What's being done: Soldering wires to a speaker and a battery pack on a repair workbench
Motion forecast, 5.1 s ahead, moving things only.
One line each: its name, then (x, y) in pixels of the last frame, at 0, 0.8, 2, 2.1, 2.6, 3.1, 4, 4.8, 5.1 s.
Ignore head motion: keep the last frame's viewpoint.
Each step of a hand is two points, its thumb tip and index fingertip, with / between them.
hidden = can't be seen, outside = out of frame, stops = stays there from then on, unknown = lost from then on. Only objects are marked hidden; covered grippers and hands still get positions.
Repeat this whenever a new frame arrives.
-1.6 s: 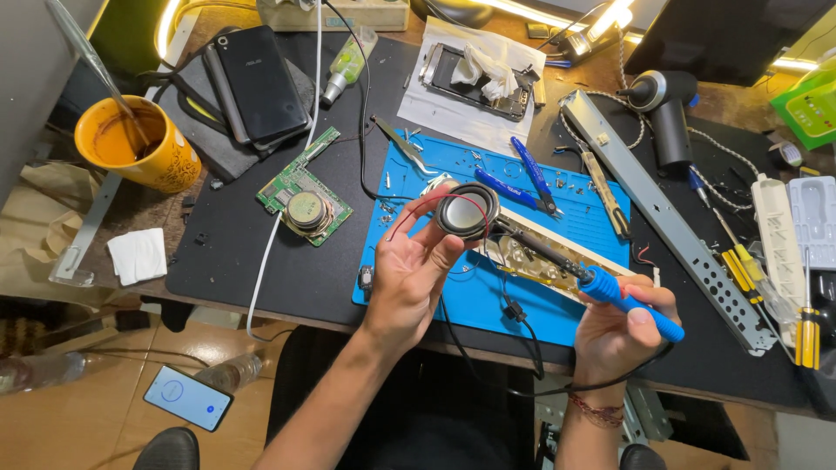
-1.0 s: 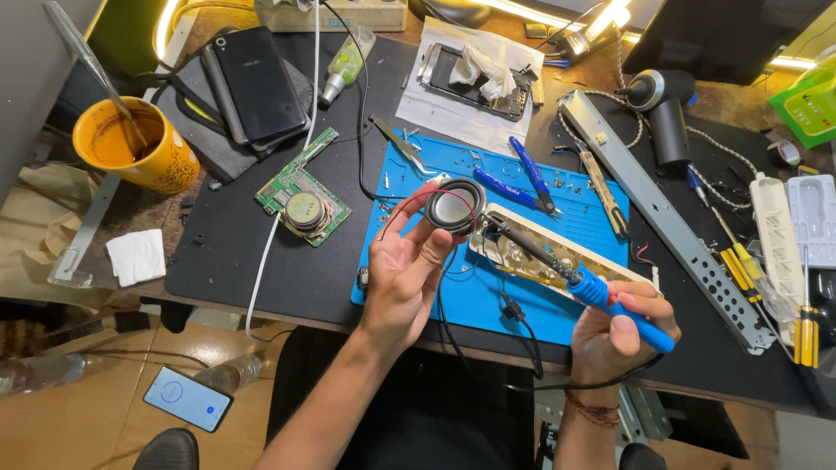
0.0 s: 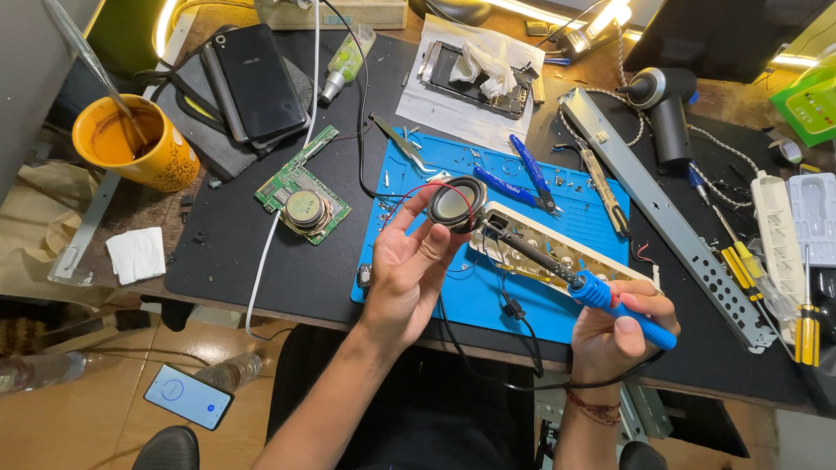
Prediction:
blue-handled soldering iron: (584, 286) (581, 287) (575, 279) (575, 279) (574, 278) (570, 279) (566, 278) (575, 278) (575, 278)
left hand: (440, 228)/(439, 190) (446, 228)/(455, 194) (442, 225)/(439, 224) (445, 226)/(439, 227) (449, 225)/(440, 225) (444, 223)/(432, 223) (440, 222)/(426, 220) (444, 224)/(429, 219) (439, 220)/(436, 209)
right hand: (629, 315)/(632, 304) (625, 317)/(631, 306) (615, 314)/(624, 304) (621, 313)/(627, 303) (621, 312)/(627, 302) (606, 316)/(616, 308) (601, 319)/(612, 310) (615, 313)/(623, 304) (616, 312)/(624, 304)

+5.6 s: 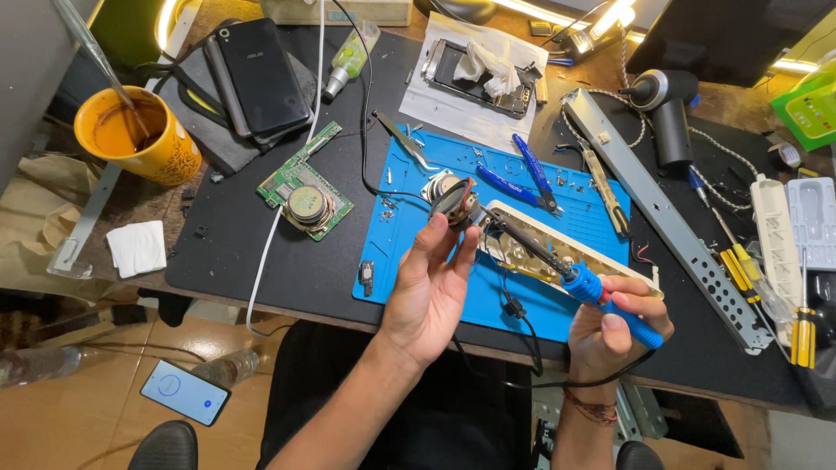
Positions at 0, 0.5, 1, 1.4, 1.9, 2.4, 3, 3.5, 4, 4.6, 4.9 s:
left hand: (439, 218)/(452, 211) (441, 217)/(458, 210) (444, 221)/(461, 208) (447, 214)/(461, 196) (445, 220)/(457, 199) (446, 217)/(460, 197) (444, 217)/(459, 197) stops
right hand: (617, 313)/(624, 302) (617, 308)/(622, 298) (617, 310)/(622, 296) (616, 311)/(619, 295) (624, 310)/(625, 294) (619, 310)/(624, 295) (619, 309)/(621, 293) (627, 309)/(626, 293) (623, 306)/(623, 289) (631, 311)/(628, 293) (636, 310)/(632, 292)

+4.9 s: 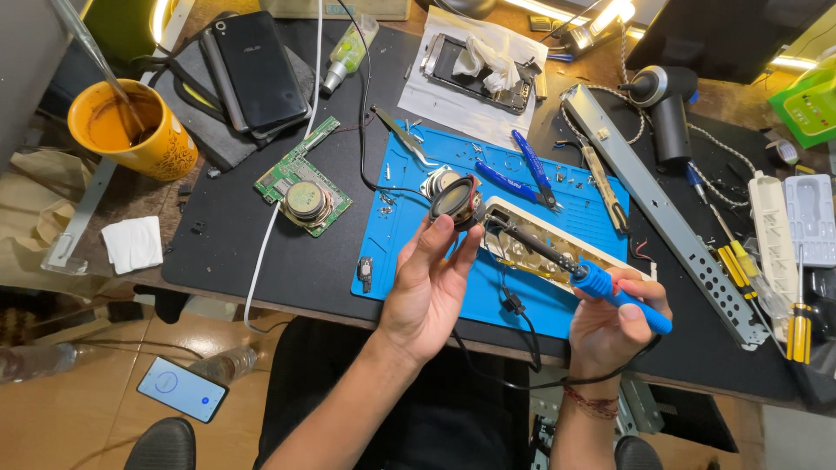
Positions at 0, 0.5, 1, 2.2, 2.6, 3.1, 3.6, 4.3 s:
round black-rimmed speaker: (456, 201) (459, 205) (457, 205) (392, 150) (371, 131) (349, 111) stops
blue-handled soldering iron: (585, 275) (582, 271) (580, 274) (612, 270) (614, 268) (638, 293) stops
long white open battery pack housing with wires: (558, 248) (558, 248) (558, 248) (558, 248) (558, 248) (558, 248) (566, 266) (569, 270)
left hand: (444, 217)/(454, 195) (451, 218)/(458, 193) (449, 219)/(456, 194) (417, 179)/(385, 123) (378, 181)/(403, 145) (466, 242)/(488, 227) (460, 243)/(506, 209) (478, 261)/(503, 216)
right hand: (635, 306)/(632, 288) (629, 301)/(625, 283) (627, 303)/(624, 285) (663, 299)/(648, 283) (664, 300)/(647, 285) (691, 333)/(671, 312) stops

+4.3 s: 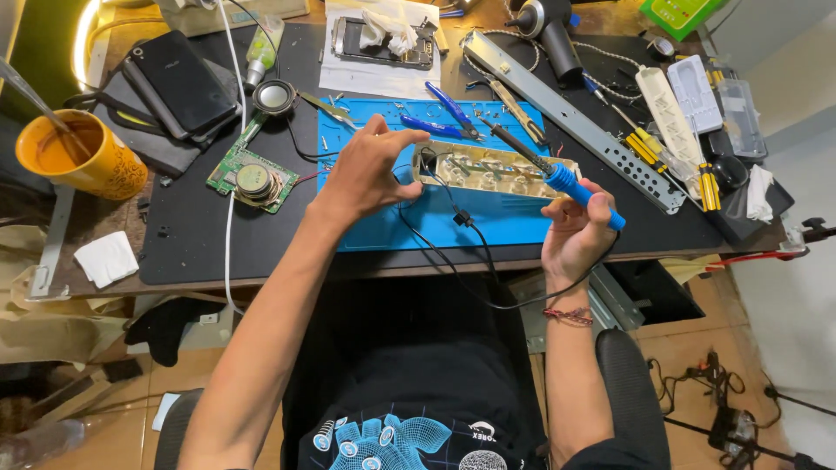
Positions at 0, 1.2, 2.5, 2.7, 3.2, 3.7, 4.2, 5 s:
blue-handled soldering iron: (558, 175) (542, 122) (534, 122) (534, 123) (532, 122) (533, 122) (532, 126) (529, 112)
long white open battery pack housing with wires: (494, 174) (494, 143) (484, 155) (483, 155) (482, 154) (483, 155) (484, 159) (486, 152)
left hand: (414, 186)/(423, 140) (441, 143)/(440, 106) (410, 179)/(411, 173) (407, 191)/(409, 192) (408, 198)/(401, 197) (407, 196)/(404, 197) (411, 197)/(405, 198) (470, 189)/(450, 184)
right hand: (600, 195)/(584, 185) (583, 146)/(569, 133) (578, 140)/(561, 133) (577, 142)/(560, 133) (575, 142)/(558, 133) (575, 141)/(558, 132) (573, 144)/(557, 137) (571, 129)/(552, 121)

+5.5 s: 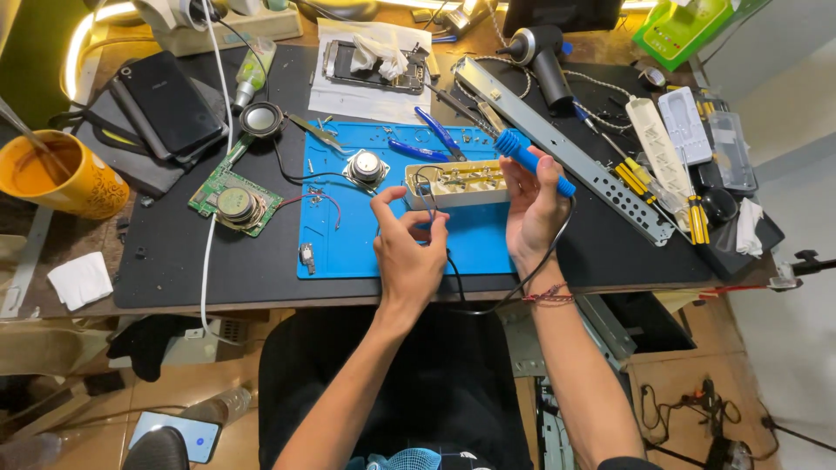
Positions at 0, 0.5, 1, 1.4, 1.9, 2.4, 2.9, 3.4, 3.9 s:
blue-handled soldering iron: (506, 140) (501, 143) (498, 141) (497, 141) (497, 142) (495, 141) (501, 136) (538, 126) (542, 130)
left hand: (438, 224)/(406, 191) (421, 194)/(408, 190) (423, 203)/(420, 193) (439, 203)/(436, 185) (428, 205)/(411, 186) (440, 207)/(435, 206) (435, 208)/(424, 206) (440, 196)/(400, 154) (431, 200)/(406, 163)
right hand: (547, 158)/(530, 150) (543, 159)/(528, 152) (541, 158)/(526, 151) (541, 158)/(525, 149) (539, 159)/(525, 149) (539, 159)/(522, 150) (544, 157)/(529, 148) (580, 147)/(565, 139) (584, 152)/(568, 142)

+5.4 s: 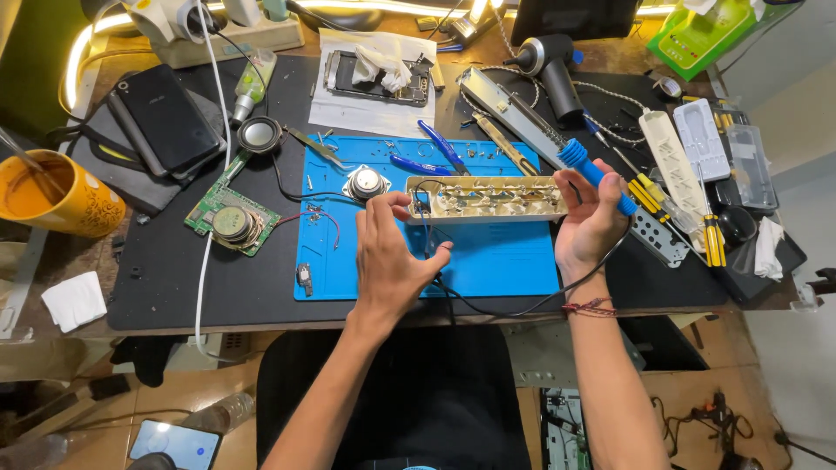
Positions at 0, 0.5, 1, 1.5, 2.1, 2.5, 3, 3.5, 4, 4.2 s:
blue-handled soldering iron: (570, 151) (578, 150) (581, 148) (571, 150) (503, 109) (498, 105) (497, 105) (495, 92) (512, 96) (539, 118)
left hand: (444, 248)/(407, 203) (422, 243)/(399, 205) (408, 239)/(398, 184) (431, 226)/(408, 188) (430, 204)/(405, 212) (455, 205)/(423, 211) (427, 190)/(422, 198) (446, 183)/(443, 182) (439, 183)/(437, 177) (437, 179)/(436, 176)
right hand: (615, 176)/(597, 165) (623, 178)/(604, 166) (626, 176)/(606, 165) (616, 183)/(597, 171) (559, 142)/(537, 127) (549, 138)/(532, 126) (545, 136)/(530, 124) (540, 122)/(526, 112) (564, 114)/(545, 106) (593, 132)/(571, 127)

